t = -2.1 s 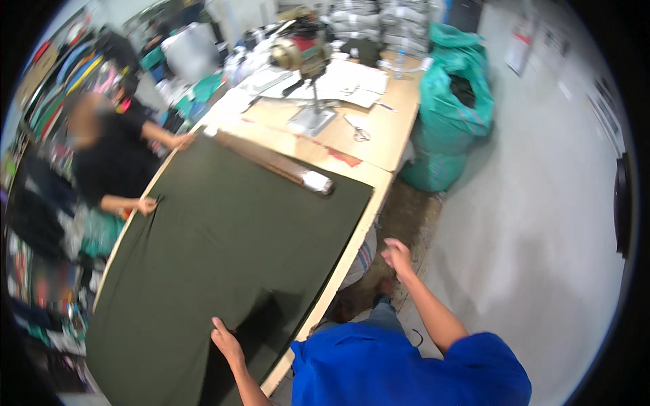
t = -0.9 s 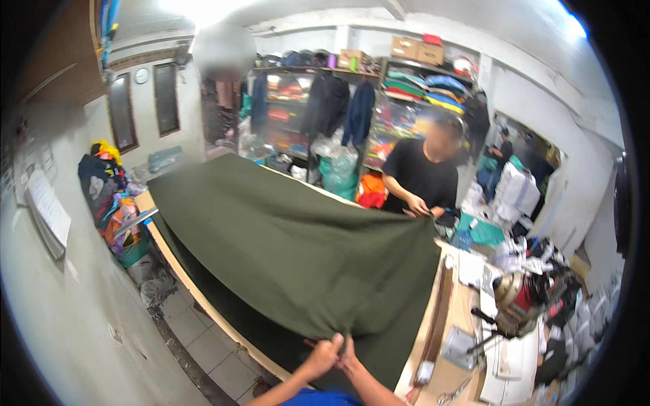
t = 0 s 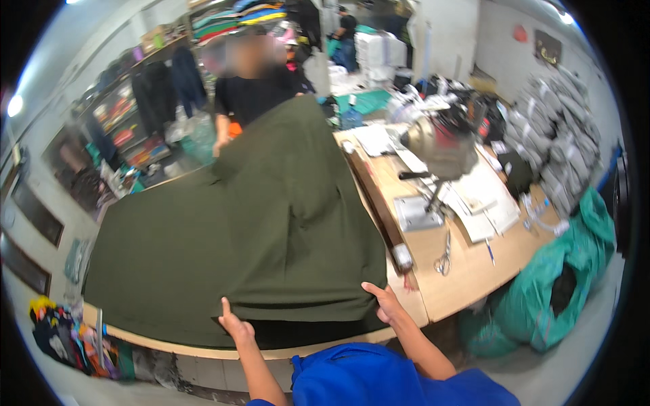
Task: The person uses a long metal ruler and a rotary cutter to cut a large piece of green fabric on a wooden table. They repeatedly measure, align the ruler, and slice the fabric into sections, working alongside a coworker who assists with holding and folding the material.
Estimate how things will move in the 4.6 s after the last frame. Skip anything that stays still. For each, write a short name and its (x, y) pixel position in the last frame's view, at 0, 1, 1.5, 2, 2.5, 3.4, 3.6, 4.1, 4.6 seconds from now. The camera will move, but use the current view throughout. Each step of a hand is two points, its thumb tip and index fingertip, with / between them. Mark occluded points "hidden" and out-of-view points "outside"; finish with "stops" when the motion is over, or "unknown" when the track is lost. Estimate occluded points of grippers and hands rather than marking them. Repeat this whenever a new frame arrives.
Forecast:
dark green fabric: (249, 233) (232, 251) (245, 257) (245, 259) (240, 259) (234, 263) (235, 262) (251, 260) (242, 258)
left hand: (224, 298)/(226, 296) (188, 318)/(203, 322) (222, 339)/(232, 348) (223, 336)/(229, 346) (226, 341)/(235, 351) (231, 342)/(232, 350) (231, 343)/(231, 350) (225, 328)/(232, 334) outside
right hand: (364, 286)/(363, 276) (386, 288)/(387, 286) (392, 313)/(397, 308) (394, 311)/(397, 314) (396, 309)/(400, 317) (396, 313)/(400, 323) (395, 313)/(400, 322) (399, 317)/(403, 325) (328, 298)/(331, 281)

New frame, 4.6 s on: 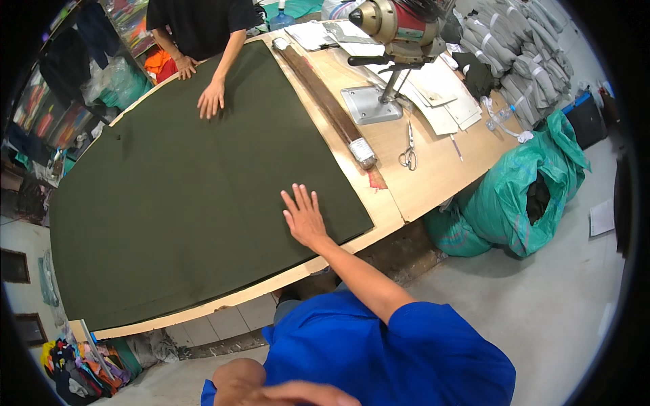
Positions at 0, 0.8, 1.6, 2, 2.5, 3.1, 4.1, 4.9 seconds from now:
dark green fabric: (198, 193) (198, 193) (198, 193) (198, 193) (198, 193) (86, 260) stops
long brown bar with white ends: (325, 99) (323, 100) (294, 115) stops
right hand: (290, 212)/(289, 192) (352, 156)/(364, 136) (310, 193)/(312, 173) (174, 304)/(174, 300) (156, 298)/(159, 295) (134, 294)/(139, 304) (132, 318)/(140, 319) (124, 319)/(125, 325)

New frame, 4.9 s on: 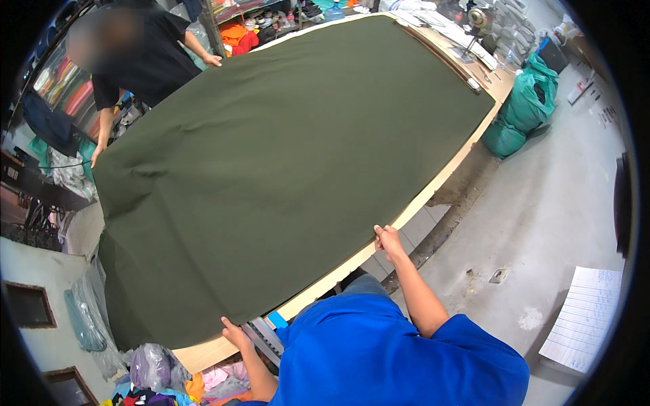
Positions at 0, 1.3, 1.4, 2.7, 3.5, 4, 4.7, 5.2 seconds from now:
dark green fabric: (279, 167) (273, 174) (275, 175) (295, 153) stops
left hand: (220, 317)/(234, 325) (226, 329)/(242, 339) (226, 328)/(242, 339) (225, 301)/(212, 300) (319, 239)/(304, 229) (323, 245)/(314, 235) unknown
right hand: (375, 225)/(379, 233) (374, 224)/(377, 234) (374, 224)/(376, 235) (398, 221)/(398, 228) (402, 160)/(403, 148) (421, 205)/(417, 188) (421, 218)/(416, 217) (423, 245)/(421, 246)

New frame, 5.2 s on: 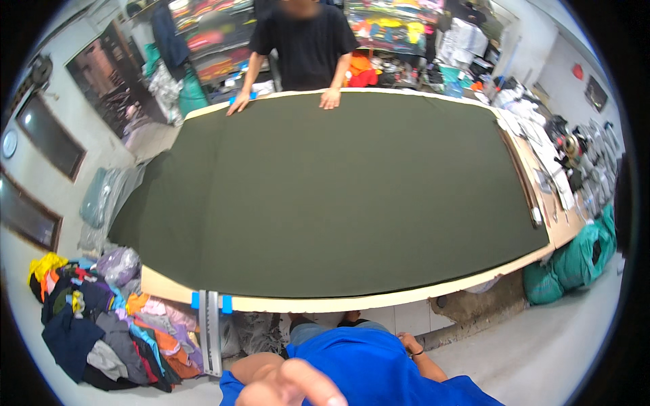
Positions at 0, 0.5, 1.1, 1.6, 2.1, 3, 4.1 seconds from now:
electric rotary cutter with blue handle: hidden hidden hidden hidden (214, 77) (214, 77) (196, 249)
left hand: outside (272, 309)/(279, 308) (227, 276)/(232, 275) (271, 310)/(277, 311) (270, 302)/(277, 307) (268, 303)/(273, 308) (196, 277)/(197, 277)
right hand: (390, 338)/(389, 338) (358, 318)/(357, 315) (335, 318)/(339, 320) (341, 321)/(342, 320) (340, 325)/(342, 325) (343, 325)/(344, 325) (330, 323)/(331, 324)

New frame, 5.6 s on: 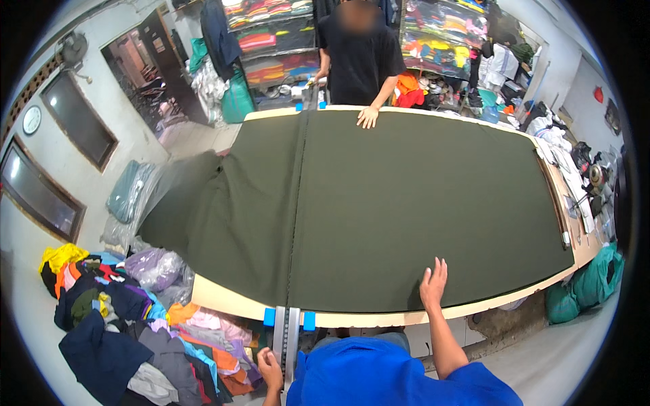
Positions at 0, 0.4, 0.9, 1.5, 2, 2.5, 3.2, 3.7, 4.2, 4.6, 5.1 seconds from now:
dark green fabric: (355, 213) (355, 213) (355, 213) (247, 206) (413, 209) (532, 193) (590, 187) (597, 193) (582, 193) (562, 202) (555, 204)
long metal ruler rail: (286, 340) (292, 228) (313, 341) stops
left hand: (270, 352)/(271, 349) (266, 363)/(273, 373) (255, 340)/(258, 342) (249, 272)/(253, 274) (354, 270)/(354, 273) (506, 204)/(492, 217) (564, 247)/(547, 251) (580, 233)/(577, 240) (570, 234)/(571, 238) (566, 247)/(563, 250) (525, 263)/(521, 260)
right hand: (429, 271)/(438, 260) (329, 279)/(331, 263) (334, 328)/(324, 325) (457, 346)/(456, 346) (478, 360)/(475, 359) (496, 366)/(493, 365) (561, 246)/(556, 243) (564, 244)/(558, 244) (573, 234)/(568, 242) (572, 234)/(566, 235) (578, 241)/(574, 239)

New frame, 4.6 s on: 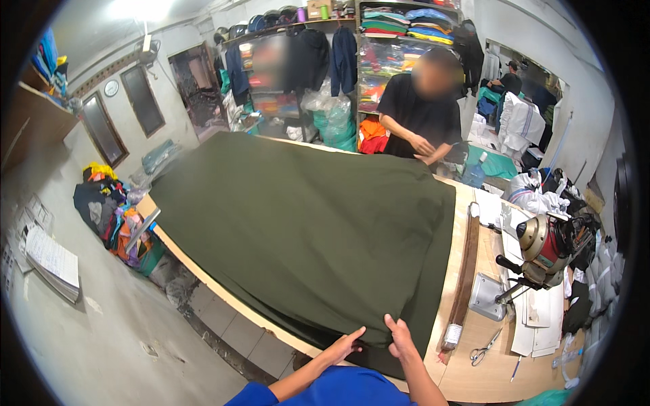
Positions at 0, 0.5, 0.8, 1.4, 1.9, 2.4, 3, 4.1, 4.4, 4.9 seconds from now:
dark green fabric: (310, 228) (303, 225) (289, 236) (321, 238) (335, 249) (329, 255) (327, 249) (317, 249) (332, 253) (332, 253)
left hand: (361, 328)/(367, 335) (247, 274)/(260, 277) (272, 286)/(285, 298) (253, 282)/(259, 287) (249, 281)/(254, 288) (248, 293)/(251, 303) (254, 300)/(252, 304) (254, 302)/(248, 307) (272, 308)/(270, 301) (353, 338)/(355, 322)
right hand: (387, 317)/(383, 315) (409, 341)/(410, 337) (394, 341)/(400, 336) (415, 355)/(419, 355) (408, 371)/(419, 372) (422, 372)/(422, 377) (420, 374)/(416, 382) (419, 375)/(415, 383) (424, 364)/(430, 364) (390, 334)/(402, 321)

